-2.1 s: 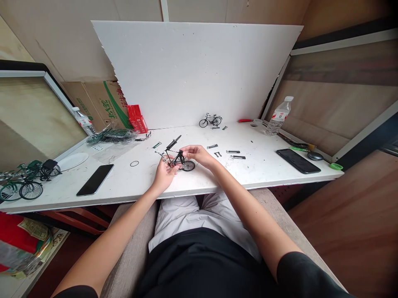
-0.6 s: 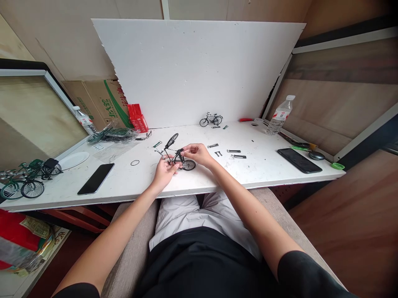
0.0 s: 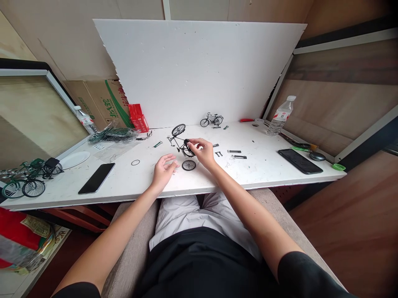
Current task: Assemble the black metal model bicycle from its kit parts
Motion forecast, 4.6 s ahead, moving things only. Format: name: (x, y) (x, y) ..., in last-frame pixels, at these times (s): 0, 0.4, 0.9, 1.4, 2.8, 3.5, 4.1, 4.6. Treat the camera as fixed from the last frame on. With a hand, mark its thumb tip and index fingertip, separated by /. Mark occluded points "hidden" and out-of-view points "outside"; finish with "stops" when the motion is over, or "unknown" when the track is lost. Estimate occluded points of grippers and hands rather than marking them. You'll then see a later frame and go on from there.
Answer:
partly assembled black model bicycle: (182, 142) (176, 155) stops
right hand: (187, 142)/(187, 142) (178, 155)/(176, 155) (177, 160)/(174, 161) stops

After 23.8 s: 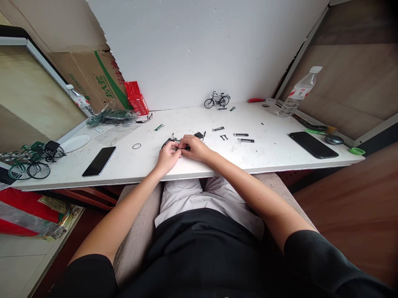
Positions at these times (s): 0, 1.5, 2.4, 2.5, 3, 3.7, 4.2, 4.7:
right hand: (182, 150)/(180, 150) (181, 149)/(180, 149) (182, 148)/(180, 146) (182, 147)/(180, 146) (183, 143)/(180, 145) (183, 138)/(182, 137) (183, 138)/(179, 141) (181, 146)/(178, 142)

